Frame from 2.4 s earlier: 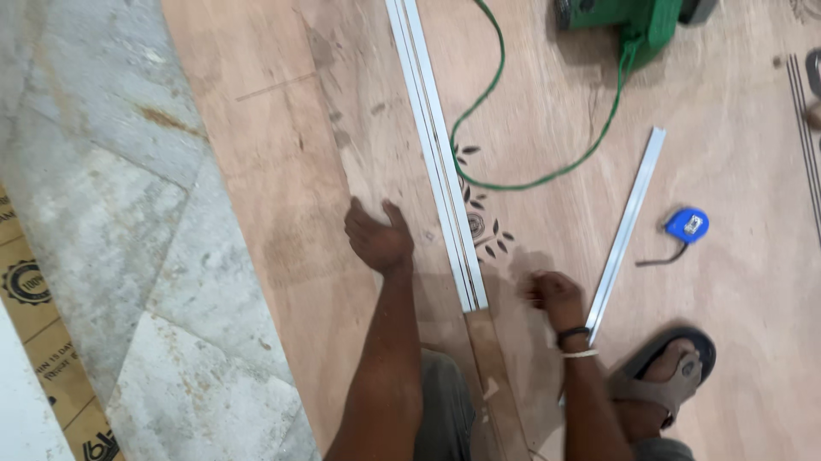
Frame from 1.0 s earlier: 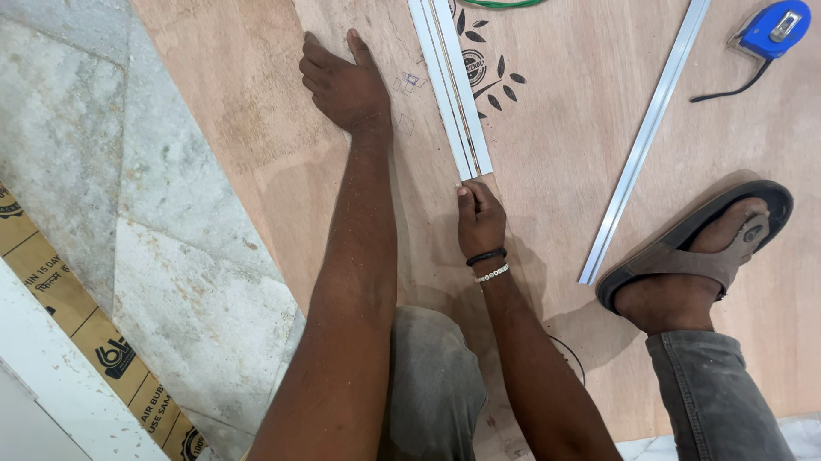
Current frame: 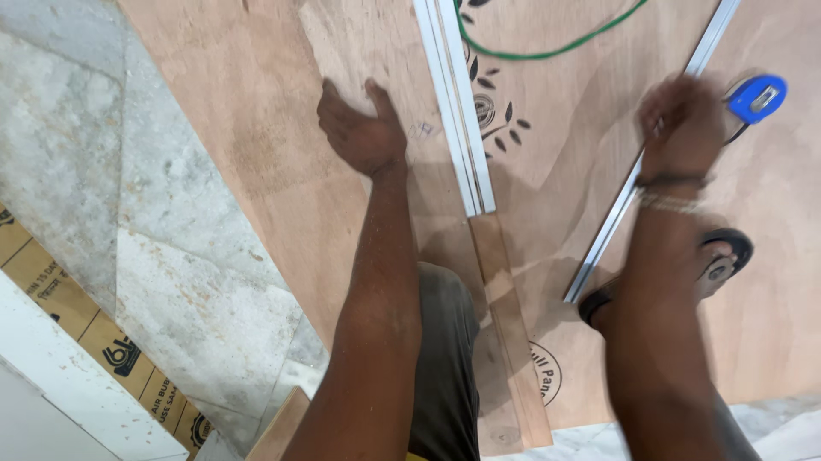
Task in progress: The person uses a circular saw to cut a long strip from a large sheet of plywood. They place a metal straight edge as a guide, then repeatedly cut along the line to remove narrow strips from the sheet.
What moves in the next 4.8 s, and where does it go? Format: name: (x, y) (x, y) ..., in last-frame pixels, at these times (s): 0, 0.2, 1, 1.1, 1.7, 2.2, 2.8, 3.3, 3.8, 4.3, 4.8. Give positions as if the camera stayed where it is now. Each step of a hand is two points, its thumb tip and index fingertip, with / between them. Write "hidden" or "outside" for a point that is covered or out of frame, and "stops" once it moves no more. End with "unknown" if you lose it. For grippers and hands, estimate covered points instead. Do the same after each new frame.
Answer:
green circular saw with wooden base plate: hidden hidden outside (722, 29) (565, 280) (555, 259) (551, 196) (554, 137) (555, 64) (557, 13) outside
left hand: (370, 81)/(323, 82) (371, 92)/(325, 92) (384, 99)/(341, 97) (390, 101)/(347, 99) (394, 105)/(348, 99) (394, 107)/(348, 102) (395, 105)/(351, 101) (398, 101)/(353, 98) (404, 99)/(360, 95) (406, 93)/(360, 89) (389, 20)/(338, 29)
right hand: (704, 83)/(677, 91) outside outside/(759, 47) outside/(752, 99) (621, 367)/(579, 334) (598, 347)/(559, 318) (593, 282)/(552, 255) (596, 206)/(549, 190) (601, 126)/(548, 124) (606, 64)/(549, 70) outside/(544, 20)

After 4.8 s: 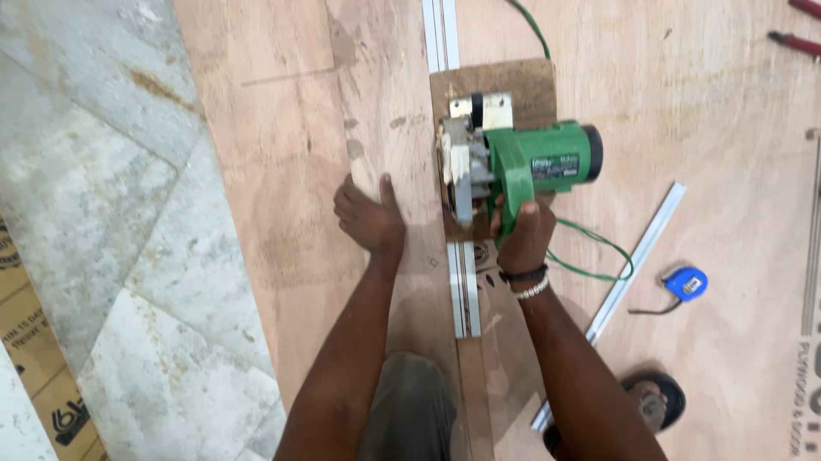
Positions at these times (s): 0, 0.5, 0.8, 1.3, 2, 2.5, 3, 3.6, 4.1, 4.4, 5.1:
green circular saw with wooden base plate: (508, 156) outside outside outside outside outside outside outside outside outside outside
left hand: (388, 175)/(347, 174) (365, 10)/(327, 28) (370, 29)/(331, 47) (371, 65)/(332, 76) (373, 61)/(332, 70) (362, 38)/(321, 45) outside outside outside outside outside
right hand: (537, 202)/(499, 201) (546, 139)/(509, 155) (552, 119)/(513, 141) (547, 63)/(509, 93) outside outside outside outside outside outside outside

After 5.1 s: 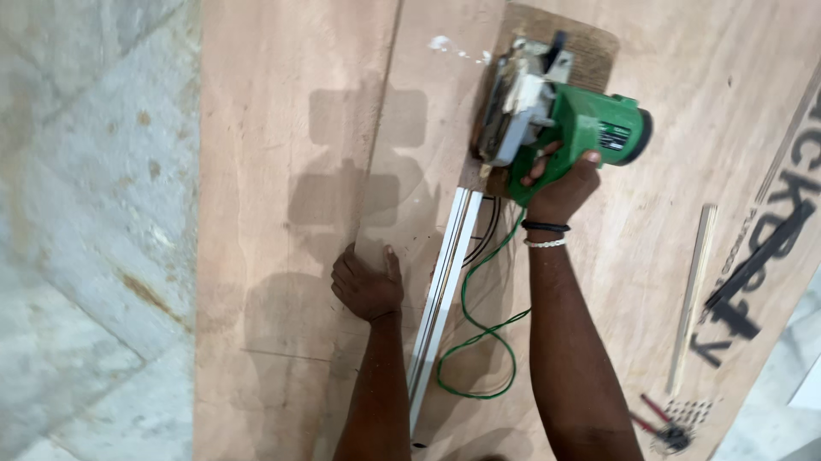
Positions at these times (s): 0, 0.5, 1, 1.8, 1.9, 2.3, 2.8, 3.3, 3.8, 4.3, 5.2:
green circular saw with wooden base plate: (559, 115) (553, 71) (554, 22) (659, 313) (669, 333) (663, 372) (650, 401) stops
left hand: (388, 245)/(351, 245) (387, 243)/(348, 242) (382, 236)/(343, 239) (378, 232)/(344, 239) (380, 227)/(345, 236) (394, 225)/(355, 235) (396, 236)/(355, 243) (418, 399)/(385, 372) outside/(367, 427) (390, 448)/(384, 387) outside/(363, 401)
right hand: (608, 156)/(553, 151) (637, 101)/(574, 104) (637, 42)/(576, 49) (708, 395)/(700, 380) (680, 409)/(677, 393) (619, 428)/(602, 418) outside/(449, 447) (423, 449)/(467, 442) outside outside outside

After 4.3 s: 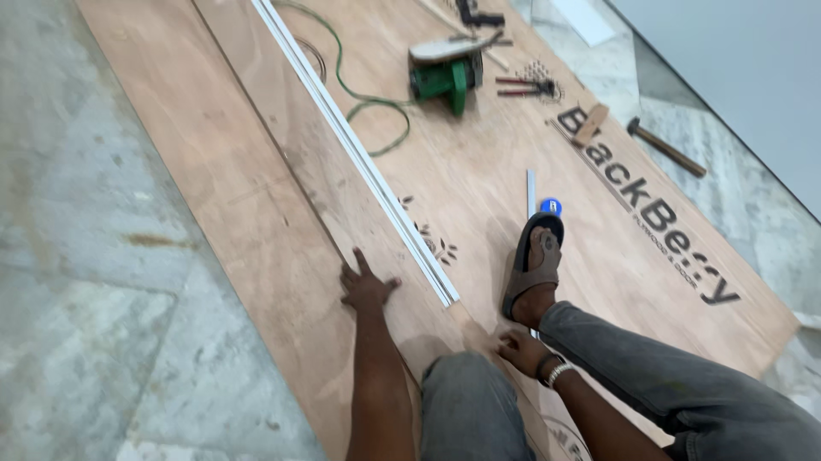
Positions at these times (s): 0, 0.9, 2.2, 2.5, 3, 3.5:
left hand: (402, 281)/(353, 248) (397, 285)/(342, 254) (380, 286)/(359, 285) (381, 287)/(360, 286) stops
right hand: (494, 347)/(500, 337) (442, 316)/(444, 314) (445, 311)/(445, 306) (446, 312)/(445, 312) stops

